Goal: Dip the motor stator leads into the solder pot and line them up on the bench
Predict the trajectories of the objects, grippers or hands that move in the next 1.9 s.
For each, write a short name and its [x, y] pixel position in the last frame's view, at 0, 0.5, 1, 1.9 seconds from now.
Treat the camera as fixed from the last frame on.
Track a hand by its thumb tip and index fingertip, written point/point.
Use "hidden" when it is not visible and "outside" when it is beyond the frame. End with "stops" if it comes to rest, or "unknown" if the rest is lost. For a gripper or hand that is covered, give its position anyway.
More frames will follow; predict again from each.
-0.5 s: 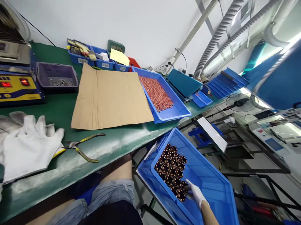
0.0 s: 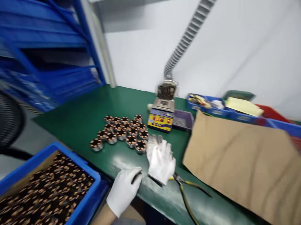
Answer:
copper-wound motor stator: [111, 138] [120, 156] [155, 187] [166, 204]
left hand: [136, 173]/[140, 169] [123, 156]/[122, 155] [155, 199]/[152, 173] outside/[177, 191]

